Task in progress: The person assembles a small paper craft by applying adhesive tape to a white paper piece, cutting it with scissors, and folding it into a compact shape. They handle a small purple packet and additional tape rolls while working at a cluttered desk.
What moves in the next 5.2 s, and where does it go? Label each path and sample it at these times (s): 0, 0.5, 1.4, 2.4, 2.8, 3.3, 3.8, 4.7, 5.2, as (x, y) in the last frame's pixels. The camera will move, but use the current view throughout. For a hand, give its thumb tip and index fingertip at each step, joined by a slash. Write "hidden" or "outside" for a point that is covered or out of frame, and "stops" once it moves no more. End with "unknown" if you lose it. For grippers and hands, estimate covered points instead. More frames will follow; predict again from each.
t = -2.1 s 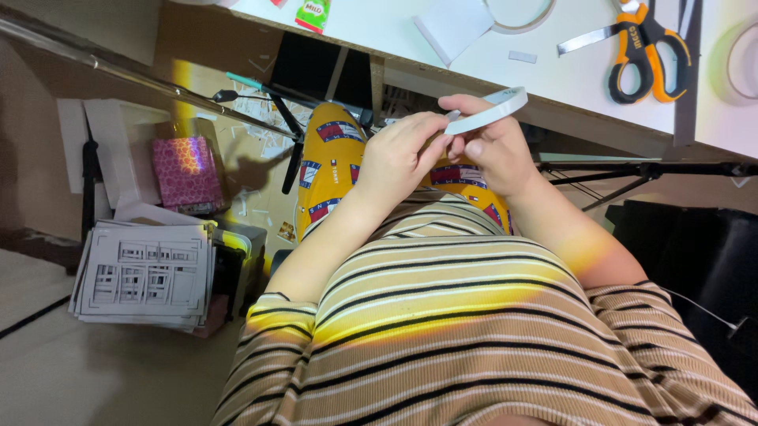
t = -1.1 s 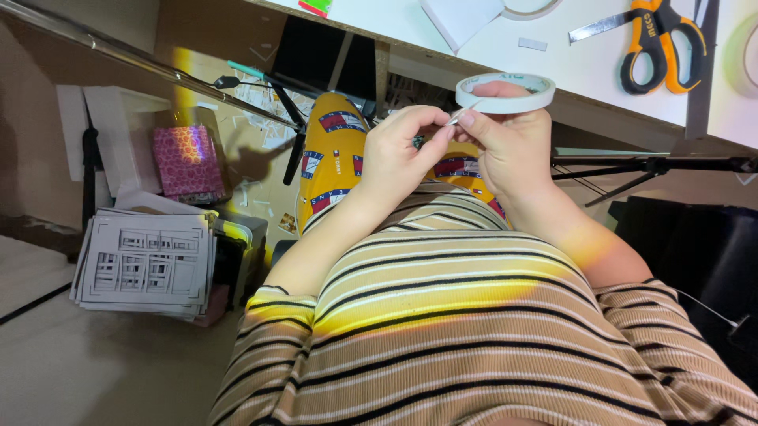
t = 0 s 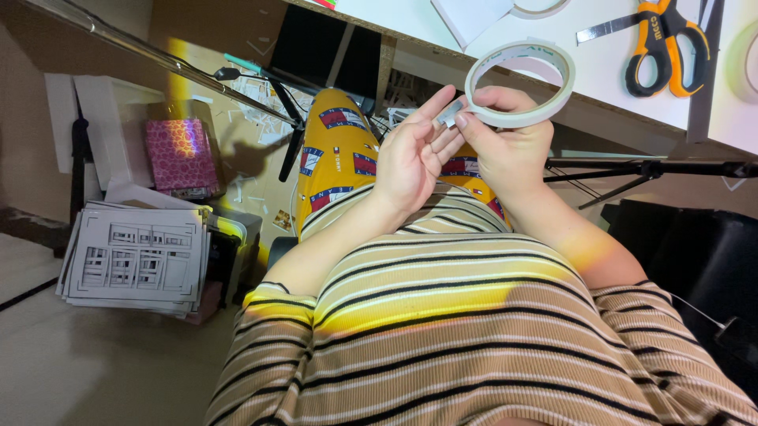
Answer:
white double-sided tape roll: (520, 84) (513, 85) (524, 81) (520, 76) (521, 87) (552, 105) (633, 27) (663, 39) outside
small taped strip: (449, 112) (449, 117) (452, 115) (456, 119) (454, 116) (428, 104) (406, 94) (424, 17) (421, 14)
left hand: (432, 124)/(449, 90) (433, 129)/(449, 92) (443, 119)/(424, 70) (449, 119)/(463, 107) (445, 115)/(453, 111) (399, 93)/(407, 90) (404, 99)/(402, 90) (410, 13)/(411, 5) (419, 85)/(424, 73)
right hand: (464, 113)/(483, 99) (464, 114)/(478, 99) (466, 112)/(477, 101) (463, 116)/(478, 101) (465, 119)/(472, 102) (472, 142)/(478, 126) (570, 50)/(573, 71) (577, 60)/(588, 39) (593, 45)/(606, 20)

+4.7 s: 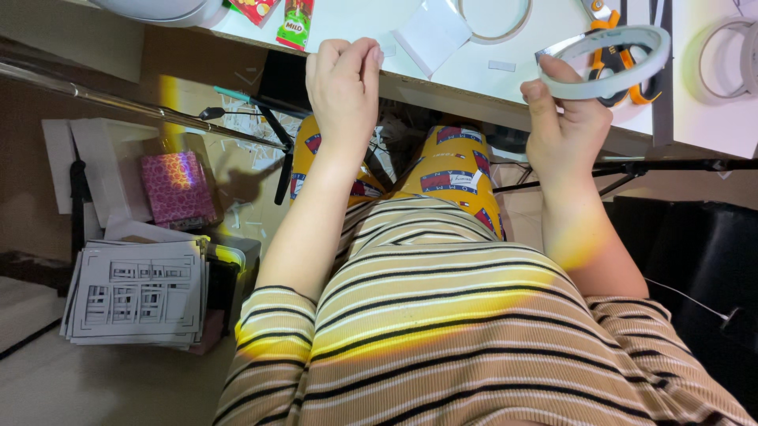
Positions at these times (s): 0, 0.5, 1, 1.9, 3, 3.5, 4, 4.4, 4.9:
white double-sided tape roll: (604, 63) (565, 20) (566, 38) stops
small taped strip: (501, 66) (501, 66) (470, 106) (444, 133) (434, 137) (438, 134) (437, 135) (439, 130) (434, 135)
left hand: (373, 50)/(373, 41) (389, 115)/(393, 103) (436, 130)/(444, 120) (431, 141)/(443, 127) (428, 142)/(435, 128) (431, 144)/(439, 135) (426, 141)/(434, 129) (430, 140)/(434, 127) (422, 135)/(429, 129)
right hand: (534, 81)/(544, 61) (553, 61)/(562, 37) (477, 101)/(475, 102) (447, 133)/(446, 126) (443, 136)/(439, 134) (442, 136)/(441, 136) (444, 135)/(441, 129) (438, 134)/(439, 134) (445, 136)/(448, 139)

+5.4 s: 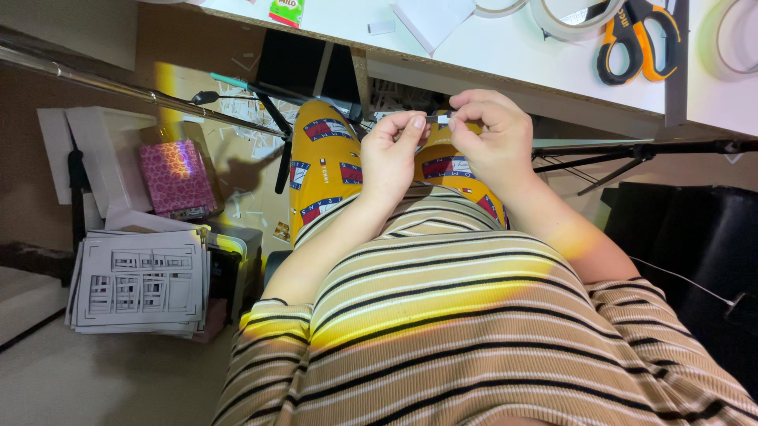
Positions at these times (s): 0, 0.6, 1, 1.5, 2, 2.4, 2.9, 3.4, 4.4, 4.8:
white double-sided tape roll: (576, 11) (576, 11) (576, 11) (576, 11) (576, 11) (576, 11) (576, 11) (576, 11) (568, 6) (482, 89)
small taped strip: (431, 120) (413, 116) (427, 125) (429, 130) (433, 129) (435, 130) (412, 115) (411, 111) (415, 103) (421, 107)
left hand: (417, 118)/(422, 113) (402, 115)/(407, 111) (417, 124)/(422, 125) (415, 124)/(424, 126) (423, 130)/(429, 130) (418, 124)/(425, 125) (396, 114)/(403, 115) (394, 112)/(399, 110) (400, 110)/(404, 104) (402, 107)/(411, 103)
right hand: (453, 120)/(456, 123) (463, 117)/(455, 113) (439, 123)/(436, 123) (444, 124)/(439, 128) (446, 122)/(441, 128) (450, 129)/(444, 129) (461, 115)/(452, 131) (444, 132)/(435, 130) (536, 33)/(551, 36) (439, 133)/(464, 123)

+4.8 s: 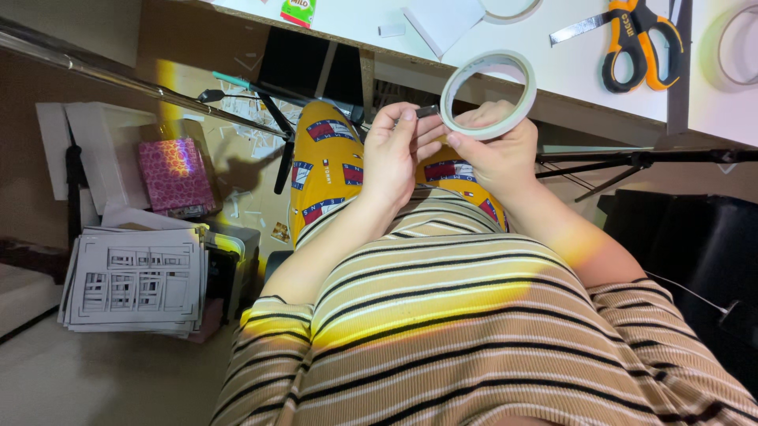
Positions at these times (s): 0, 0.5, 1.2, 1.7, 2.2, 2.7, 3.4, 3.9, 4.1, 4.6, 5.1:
white double-sided tape roll: (488, 95) (515, 82) (504, 85) (499, 82) (502, 80) (501, 81) (501, 82) (496, 78) (486, 88) (490, 95) (486, 149)
small taped strip: (426, 111) (426, 118) (439, 124) (440, 124) (440, 123) (438, 122) (439, 125) (439, 129) (439, 135) (441, 140) (435, 134)
left hand: (408, 110)/(416, 107) (406, 115)/(414, 113) (425, 126)/(432, 120) (425, 125)/(434, 120) (427, 125)/(436, 119) (430, 126)/(435, 120) (432, 129)/(429, 123) (446, 138)/(446, 130) (443, 133)/(450, 140) (446, 141)/(452, 150) (444, 140)/(445, 157)
right hand: (445, 137)/(469, 128) (463, 116)/(477, 103) (458, 120)/(476, 109) (457, 120)/(473, 107) (454, 117)/(470, 103) (456, 117)/(468, 107) (453, 117)/(466, 105) (454, 123)/(466, 109) (448, 132)/(458, 114) (455, 137)/(461, 119) (465, 147)/(478, 172)

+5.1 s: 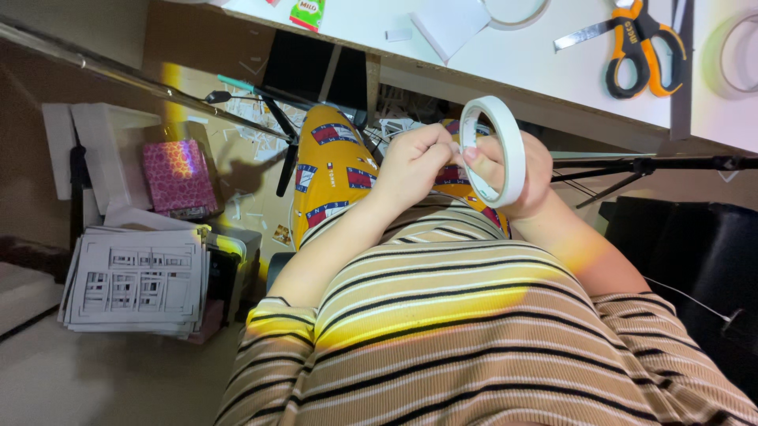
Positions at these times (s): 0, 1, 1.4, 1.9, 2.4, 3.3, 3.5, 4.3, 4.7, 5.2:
white double-sided tape roll: (493, 150) (578, 18) stops
small taped strip: (442, 135) (432, 124) (441, 130) (454, 137) (443, 127) (440, 135) (439, 131) (438, 132) (438, 129) (441, 137)
left hand: (451, 141)/(451, 158) (429, 132)/(444, 132) (449, 143)/(454, 146) (439, 139)/(447, 137) (431, 131)/(439, 129) (431, 140)/(438, 136) (430, 137)/(438, 134) (432, 141)/(436, 135) stops
right hand: (472, 148)/(484, 173) (589, 59)/(609, 30) (449, 131)/(450, 138) (472, 107)/(457, 134) (443, 133)/(443, 128) (446, 135)/(444, 133) (446, 136)/(441, 134) (444, 135)/(442, 136) (446, 139)/(447, 140) (449, 138)/(448, 142)

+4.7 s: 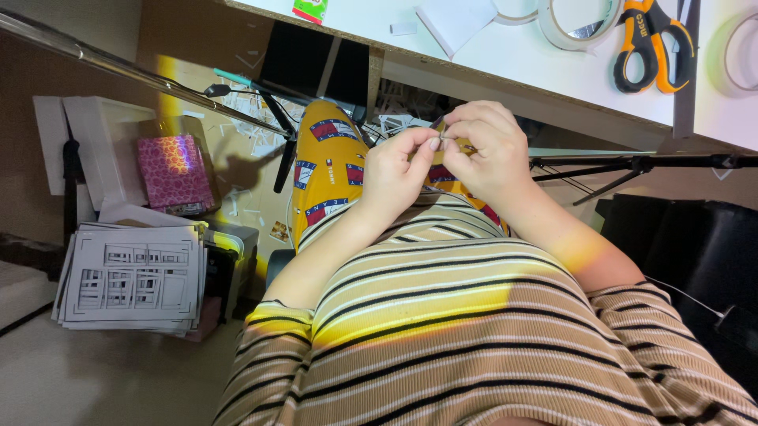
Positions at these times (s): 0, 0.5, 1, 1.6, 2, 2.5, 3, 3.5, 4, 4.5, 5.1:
small taped strip: (439, 128) (442, 136) (441, 129) (445, 133) (442, 133) (441, 132) (441, 129) (440, 129) (440, 129) (433, 115) (474, 113)
left hand: (433, 140)/(438, 137) (437, 141)/(440, 137) (435, 138)/(440, 134) (438, 139)/(442, 133) (429, 135)/(439, 130) (439, 136)/(440, 138) (426, 128)/(438, 128) (431, 135)/(442, 131) (430, 135)/(441, 134) (414, 122)/(422, 115) (457, 103)/(454, 70)
right hand: (448, 138)/(448, 140) (450, 137)/(450, 142) (453, 133)/(448, 135) (455, 135)/(452, 136) (452, 130)/(449, 133) (444, 143)/(452, 120) (445, 133)/(447, 130) (444, 133)/(444, 131) (453, 131)/(450, 134) (467, 134)/(449, 138) (478, 107)/(480, 108)

